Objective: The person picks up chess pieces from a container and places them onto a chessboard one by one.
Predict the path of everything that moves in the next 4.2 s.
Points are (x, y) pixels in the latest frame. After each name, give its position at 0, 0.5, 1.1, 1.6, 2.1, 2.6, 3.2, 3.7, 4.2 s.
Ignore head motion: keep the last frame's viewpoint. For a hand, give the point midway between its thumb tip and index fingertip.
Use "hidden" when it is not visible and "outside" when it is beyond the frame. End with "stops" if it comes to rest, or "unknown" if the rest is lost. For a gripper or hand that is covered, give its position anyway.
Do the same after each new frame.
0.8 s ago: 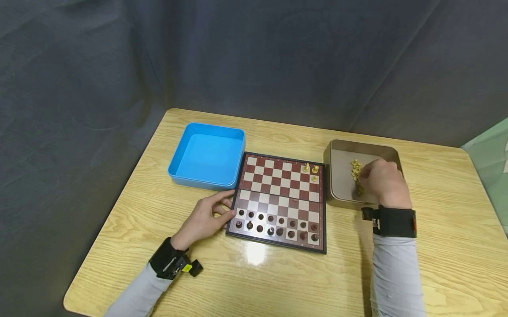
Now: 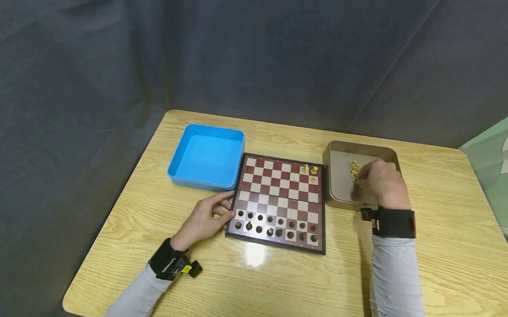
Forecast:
gold chess pawn: hidden (353, 172) (345, 168) (334, 168) (319, 172) (312, 173) (309, 175) (305, 177) (303, 178)
right hand: (366, 182) (362, 171) (353, 165) (343, 166) (329, 169) (322, 170) (317, 172) (314, 174) (311, 177)

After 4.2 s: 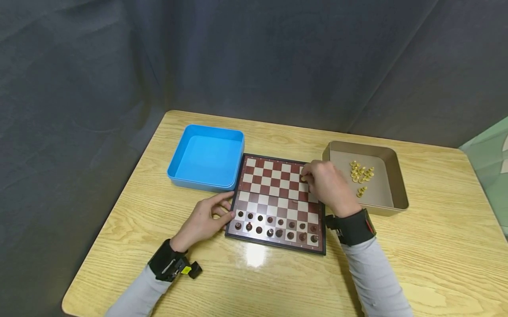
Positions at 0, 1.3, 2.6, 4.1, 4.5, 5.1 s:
right hand: (311, 177) (310, 177) (340, 166) (368, 190) stops

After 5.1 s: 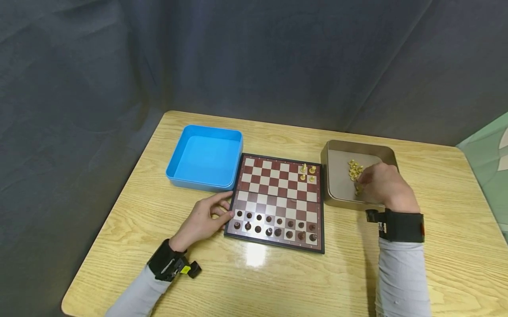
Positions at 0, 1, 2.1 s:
gold chess bishop: (359, 188) (356, 171) (327, 158)
right hand: (366, 188) (365, 170) (337, 155)

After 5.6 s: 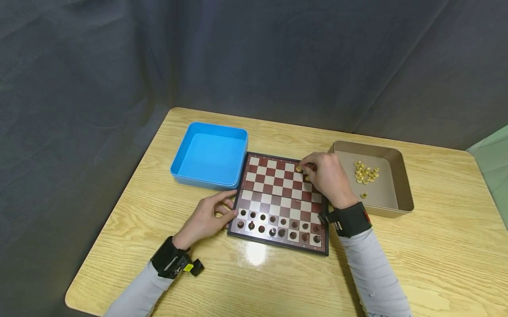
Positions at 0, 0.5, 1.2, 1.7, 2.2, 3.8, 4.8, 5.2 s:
gold chess pawn: (364, 195) (364, 195) (364, 195) hidden hidden (364, 194) (361, 187) (356, 178)
right hand: (307, 165) (307, 165) (309, 164) (320, 163) (335, 164) (372, 195) (367, 187) (365, 179)

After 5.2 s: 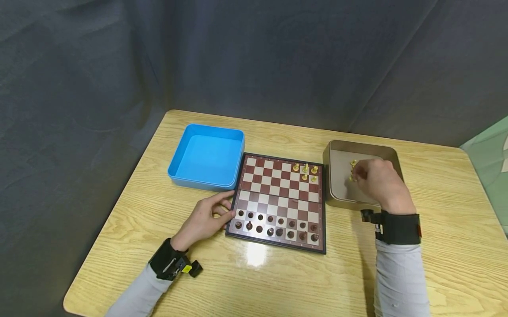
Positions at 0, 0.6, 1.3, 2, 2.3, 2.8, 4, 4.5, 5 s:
gold chess pawn: (352, 177) (333, 166) (301, 171) (297, 174) stops
right hand: (361, 177) (342, 163) (309, 169) (304, 172) (305, 173) (304, 174) (305, 175) (313, 169) (325, 165)

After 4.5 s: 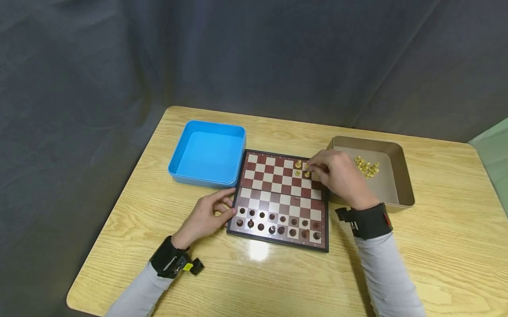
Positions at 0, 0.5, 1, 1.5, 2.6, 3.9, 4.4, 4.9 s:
right hand: (315, 166) (327, 163) (340, 159) (358, 154) (386, 170) (382, 172) stops

